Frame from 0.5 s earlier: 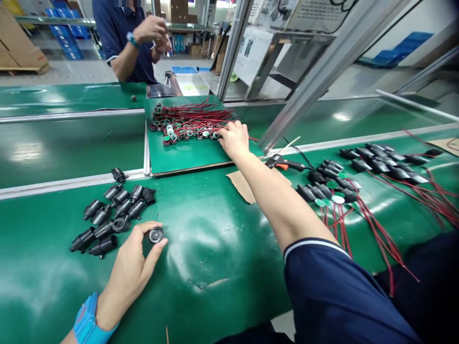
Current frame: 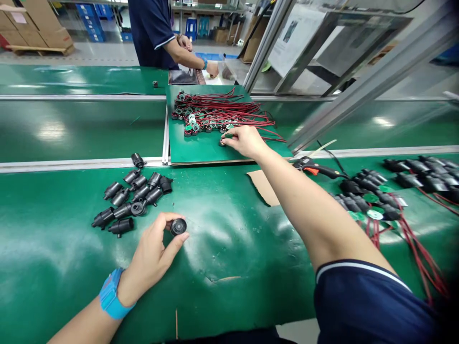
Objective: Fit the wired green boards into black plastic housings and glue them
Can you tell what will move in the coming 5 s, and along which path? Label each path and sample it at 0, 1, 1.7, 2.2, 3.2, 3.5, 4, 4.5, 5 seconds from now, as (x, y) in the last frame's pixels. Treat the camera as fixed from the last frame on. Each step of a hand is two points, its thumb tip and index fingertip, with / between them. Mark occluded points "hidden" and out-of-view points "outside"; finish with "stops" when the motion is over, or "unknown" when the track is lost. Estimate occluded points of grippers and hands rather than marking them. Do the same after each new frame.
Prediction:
black plastic housing: (178, 226) (189, 270) (201, 254) (199, 257) (203, 249) (207, 253) (207, 253) (313, 210) (316, 205)
green board with coil and red wires: (225, 140) (205, 268) (217, 243) (206, 254) (206, 248) (213, 244) (214, 241) (324, 218) (321, 219)
black plastic housing: (138, 207) (138, 207) (138, 207) (138, 207) (138, 207) (138, 207) (138, 207) (154, 217) (171, 227)
left hand: (184, 233)/(182, 220) (212, 284)/(197, 264) (203, 261)/(206, 238) (206, 264)/(204, 244) (204, 258)/(204, 243) (203, 261)/(206, 248) (202, 259)/(208, 247) unknown
right hand: (223, 140)/(223, 139) (210, 268)/(208, 264) (221, 239)/(223, 239) (209, 251)/(205, 244) (213, 253)/(202, 234) (202, 257)/(199, 236) (202, 259)/(196, 239) (306, 222)/(312, 213) (279, 164)/(280, 157)

